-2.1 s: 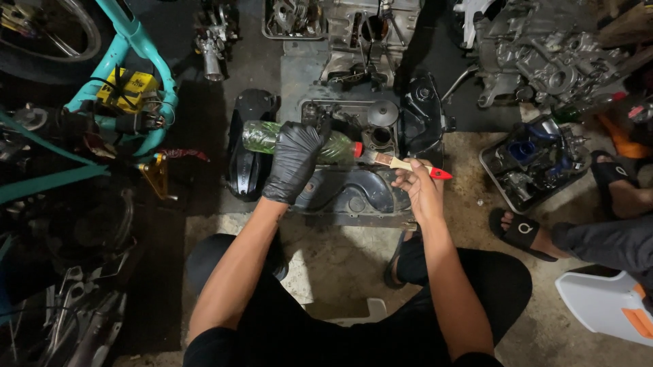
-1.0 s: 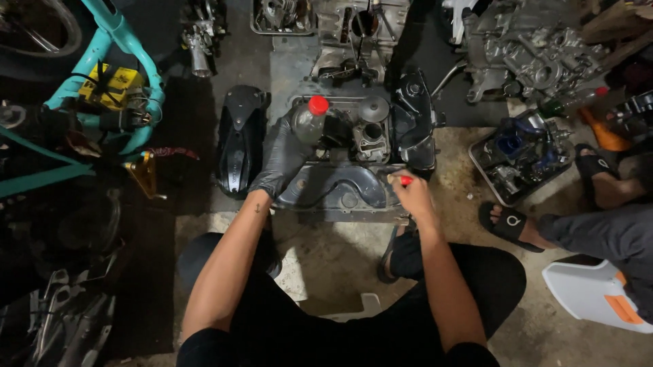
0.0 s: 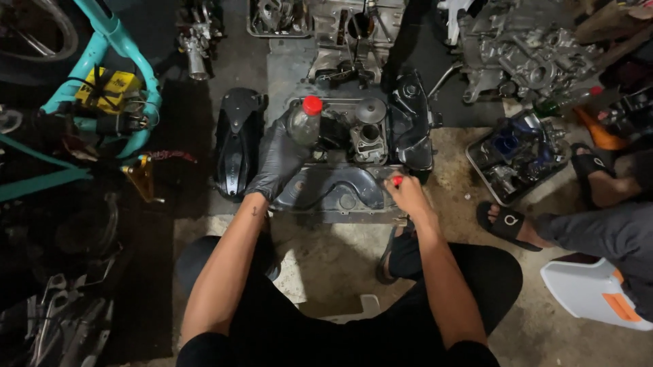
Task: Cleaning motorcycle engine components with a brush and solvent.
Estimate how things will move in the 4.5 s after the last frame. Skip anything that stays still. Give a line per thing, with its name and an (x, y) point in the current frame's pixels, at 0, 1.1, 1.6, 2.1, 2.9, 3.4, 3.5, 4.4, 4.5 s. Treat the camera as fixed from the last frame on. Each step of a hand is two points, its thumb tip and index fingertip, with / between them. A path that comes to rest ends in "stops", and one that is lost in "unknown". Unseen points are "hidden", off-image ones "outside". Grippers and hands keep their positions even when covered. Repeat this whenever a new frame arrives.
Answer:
paintbrush with red-tipped wooden handle: (394, 182) (399, 187) (402, 183) (393, 178) (378, 155) (399, 167) (400, 167) (390, 172) (390, 177)
right hand: (385, 185)/(390, 189) (393, 193)/(398, 200) (394, 186)/(397, 188) (384, 180)/(387, 184) (372, 162)/(378, 168) (393, 173)/(398, 179) (391, 171)/(393, 175) (381, 176)/(385, 177) (385, 183)/(392, 187)

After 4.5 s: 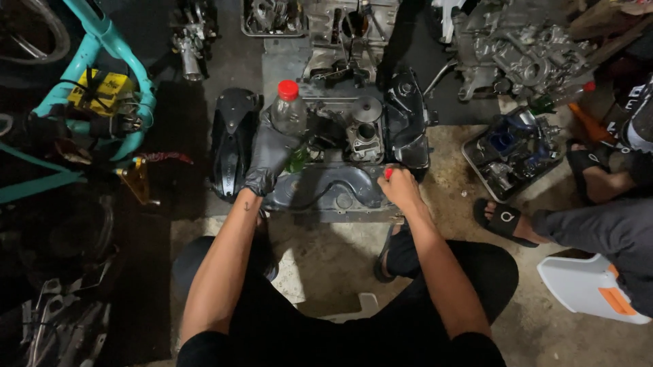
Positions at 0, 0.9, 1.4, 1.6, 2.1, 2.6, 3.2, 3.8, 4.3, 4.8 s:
clear plastic solvent bottle with red cap: (290, 125) (288, 128) (289, 127) (288, 127) (290, 129) (291, 128) (293, 129) (297, 128) (305, 130) (335, 137)
paintbrush with red-tipped wooden handle: (386, 175) (356, 199) (345, 202) (345, 205) (348, 205) (380, 182) (391, 173) (397, 179) (401, 188) (416, 200)
left hand: (302, 132)/(289, 109) (306, 126)/(290, 104) (311, 124)/(295, 104) (308, 129)/(292, 102) (309, 131)/(293, 105) (310, 132)/(294, 108) (311, 135)/(295, 112) (307, 141)/(291, 115) (318, 141)/(299, 112) (344, 151)/(328, 134)
right hand: (380, 182)/(388, 186) (352, 209)/(358, 209) (339, 205)/(336, 200) (342, 216)/(346, 216) (342, 204)/(341, 200) (368, 188)/(368, 185) (382, 174)/(381, 174) (387, 181)/(391, 189) (393, 193)/(401, 201) (410, 197)/(410, 195)

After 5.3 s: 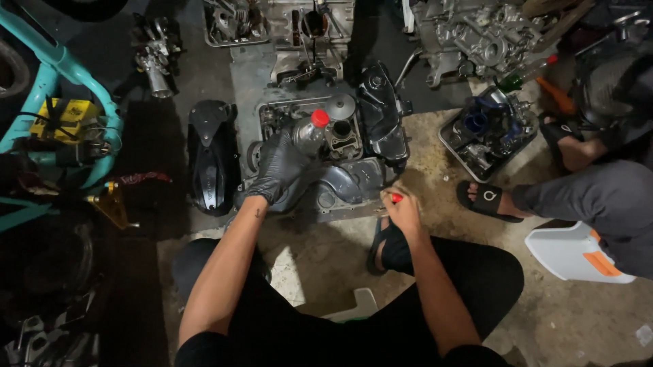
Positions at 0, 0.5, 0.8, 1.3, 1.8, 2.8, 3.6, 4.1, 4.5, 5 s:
clear plastic solvent bottle with red cap: (304, 142) (305, 143) (307, 144) (315, 144) (319, 144) (318, 140) (317, 134) (321, 140) (324, 151) (313, 162)
paintbrush with red-tipped wooden handle: (391, 197) (387, 199) (386, 195) (391, 196) (389, 196) (387, 198) (397, 196) (399, 195) (417, 178) (406, 171)
left hand: (310, 155)/(296, 135) (310, 161)/(298, 134) (315, 160)/(303, 132) (321, 160)/(309, 125) (335, 169)/(315, 127) (333, 157)/(316, 116) (323, 154)/(310, 112) (324, 159)/(315, 125) (333, 171)/(325, 137) (325, 174)/(329, 144)
right hand: (383, 194)/(383, 191) (379, 202)/(379, 198) (382, 198)/(380, 192) (384, 195)/(383, 192) (381, 199)/(380, 195) (377, 201)/(378, 203) (394, 191)/(397, 201) (389, 193)/(390, 202) (414, 176)/(411, 178) (410, 165)/(404, 165)

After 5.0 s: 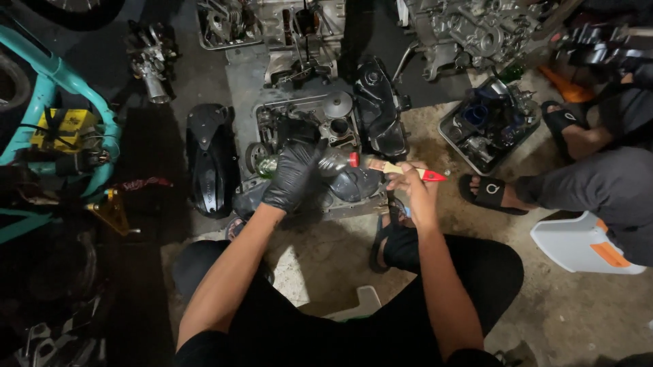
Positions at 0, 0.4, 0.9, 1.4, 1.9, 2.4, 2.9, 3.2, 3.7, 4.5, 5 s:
clear plastic solvent bottle with red cap: (308, 164) (298, 159) (302, 159) (311, 150) stops
paintbrush with red-tipped wooden handle: (402, 170) (394, 172) (399, 171) (409, 194) (392, 200) (396, 199) (399, 197) (398, 197) (386, 201) (371, 206) (360, 220)
left hand: (320, 176)/(323, 146) (316, 169)/(322, 142) (309, 159)/(319, 136) (321, 167)/(310, 144) (327, 166)/(315, 140) (327, 173)/(320, 142) (326, 172)/(319, 142) (326, 172)/(318, 143) (326, 170)/(317, 143) (323, 171)/(312, 147) (323, 172)/(312, 141)
right hand: (405, 164)/(400, 164) (395, 167)/(390, 167) (401, 166)/(394, 165) (401, 189)/(403, 193) (381, 198)/(384, 205) (390, 194)/(394, 202) (397, 192)/(396, 200) (397, 193)/(399, 202) (379, 201)/(382, 210) (367, 211)/(366, 209) (360, 230)/(354, 220)

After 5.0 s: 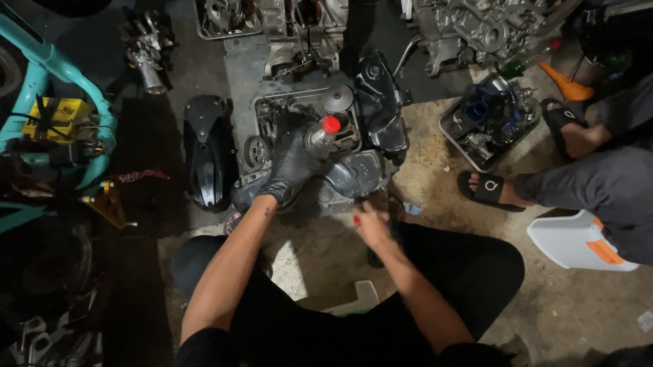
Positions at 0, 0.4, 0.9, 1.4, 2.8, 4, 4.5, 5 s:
clear plastic solvent bottle with red cap: (315, 146) (314, 147) (313, 147) (312, 148) (285, 138) (204, 142) (192, 142) (161, 142)
paintbrush with red-tipped wooden handle: (359, 214) (352, 224) (337, 233) (326, 230) (313, 216) (293, 244) (265, 243) (272, 240)
left hand: (323, 165)/(313, 134) (320, 166)/(308, 139) (320, 166)/(310, 137) (323, 168)/(309, 136) (303, 158)/(283, 137) (212, 142)/(191, 133) (208, 145)/(177, 125) (183, 145)/(153, 131)
right hand: (359, 224)/(353, 214) (354, 235)/(349, 221) (332, 229)/(344, 219) (333, 251)/(321, 229) (311, 222)/(309, 212) (286, 250)/(286, 241) (264, 246)/(253, 232) (264, 247)/(262, 227)

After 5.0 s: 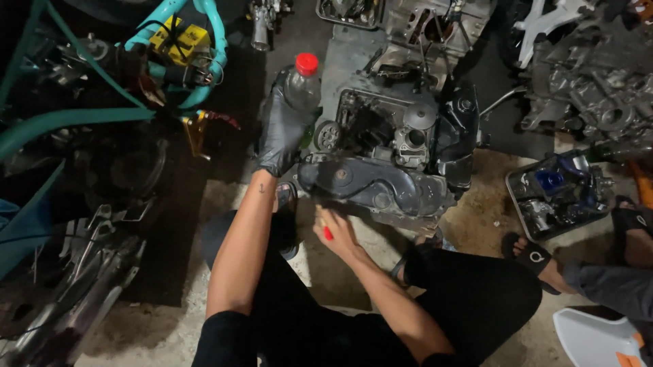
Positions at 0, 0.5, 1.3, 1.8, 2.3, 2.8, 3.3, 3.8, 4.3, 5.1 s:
clear plastic solvent bottle with red cap: (301, 98) (285, 97) (278, 92) (274, 90) (281, 91) (286, 90) (290, 92) (289, 93) (288, 91) (291, 86)
paintbrush with red-tipped wooden handle: (323, 223) (324, 216) (306, 207) (321, 221) (318, 219) (312, 213) (321, 209) (325, 181) (326, 187) (310, 176)
left hand: (319, 108)/(298, 86) (302, 108)/(276, 74) (285, 105)/(270, 92) (287, 99)/(267, 86) (296, 104)/(278, 90) (297, 123)/(278, 107) (300, 108)/(278, 74) (299, 106)/(281, 77) (297, 100)/(276, 69) (300, 93)/(285, 79)
right hand: (314, 227)/(320, 208) (319, 217)/(327, 220) (304, 209)/(301, 196) (315, 223)/(319, 215) (313, 219)/(312, 212) (311, 218)/(309, 203) (316, 212)/(319, 208) (316, 178)/(319, 176) (318, 184)/(322, 182) (301, 180)/(301, 174)

